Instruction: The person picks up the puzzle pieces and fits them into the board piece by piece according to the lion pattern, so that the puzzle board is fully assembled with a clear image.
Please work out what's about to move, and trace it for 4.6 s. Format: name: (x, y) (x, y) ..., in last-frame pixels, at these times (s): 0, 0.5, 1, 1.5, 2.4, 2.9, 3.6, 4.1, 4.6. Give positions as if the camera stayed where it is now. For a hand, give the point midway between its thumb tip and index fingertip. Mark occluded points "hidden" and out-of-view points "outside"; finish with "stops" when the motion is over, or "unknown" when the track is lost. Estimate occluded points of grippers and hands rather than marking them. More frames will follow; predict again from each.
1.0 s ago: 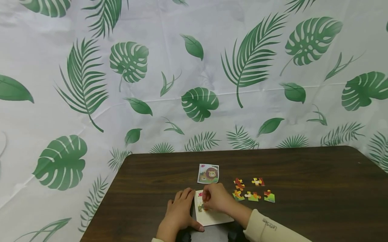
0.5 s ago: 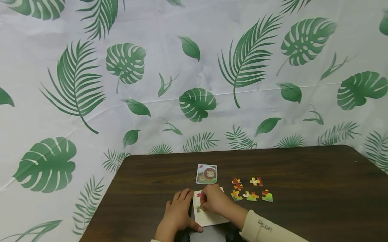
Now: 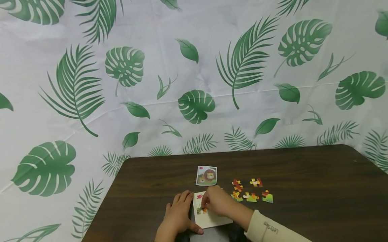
red and orange puzzle piece: (237, 185) (237, 185) (237, 185) (236, 185) (237, 185) (237, 185) (237, 182) (234, 182) (220, 191)
right hand: (206, 207) (210, 207) (229, 183) (236, 181) (239, 184) (239, 184) (238, 180) (236, 178) (221, 186)

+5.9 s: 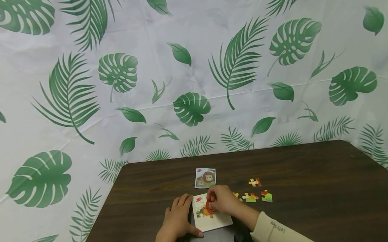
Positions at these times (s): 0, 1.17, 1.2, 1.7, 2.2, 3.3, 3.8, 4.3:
right hand: (211, 204) (211, 205) (211, 205) (212, 205) (207, 201) (248, 175) (253, 180) (255, 183)

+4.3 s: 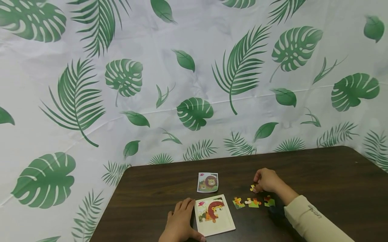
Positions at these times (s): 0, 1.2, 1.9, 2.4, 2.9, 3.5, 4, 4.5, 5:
yellow and red lion face puzzle piece: (255, 188) (241, 187) (223, 204) (219, 211) stops
right hand: (257, 187) (242, 186) (223, 202) (221, 208) stops

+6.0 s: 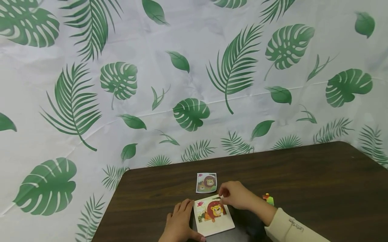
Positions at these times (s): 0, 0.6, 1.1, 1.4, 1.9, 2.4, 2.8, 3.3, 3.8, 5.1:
orange and green corner puzzle piece: hidden (238, 202) (237, 202) (236, 201) (237, 201) (233, 200) (224, 199) (212, 211) (206, 222) (205, 224)
right hand: (221, 200) (236, 196) (239, 201) (240, 201) (240, 200) (234, 195) (226, 194) (215, 204) (209, 215) (207, 220)

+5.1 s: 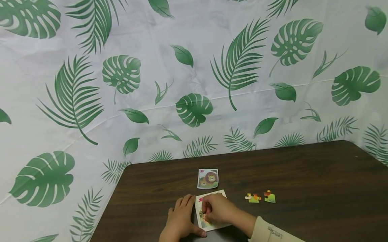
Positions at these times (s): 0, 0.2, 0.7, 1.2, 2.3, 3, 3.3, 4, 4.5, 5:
yellow, lime and orange edge puzzle piece: (253, 198) (253, 198) (253, 198) (253, 198) (251, 198) (252, 198) (252, 198) (250, 201) (239, 202) (224, 211)
right hand: (208, 215) (208, 215) (209, 216) (208, 213) (252, 195) (255, 196) (255, 196) (253, 198) (239, 199) (225, 205)

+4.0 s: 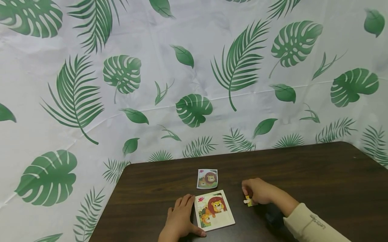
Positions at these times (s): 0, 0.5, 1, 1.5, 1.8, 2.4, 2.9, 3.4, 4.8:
yellow, lime and orange edge puzzle piece: (250, 201) (238, 203) (224, 211) (216, 218) stops
right hand: (252, 198) (239, 200) (225, 205) (217, 212) (216, 214) (215, 215) (215, 214) (216, 214) (270, 190)

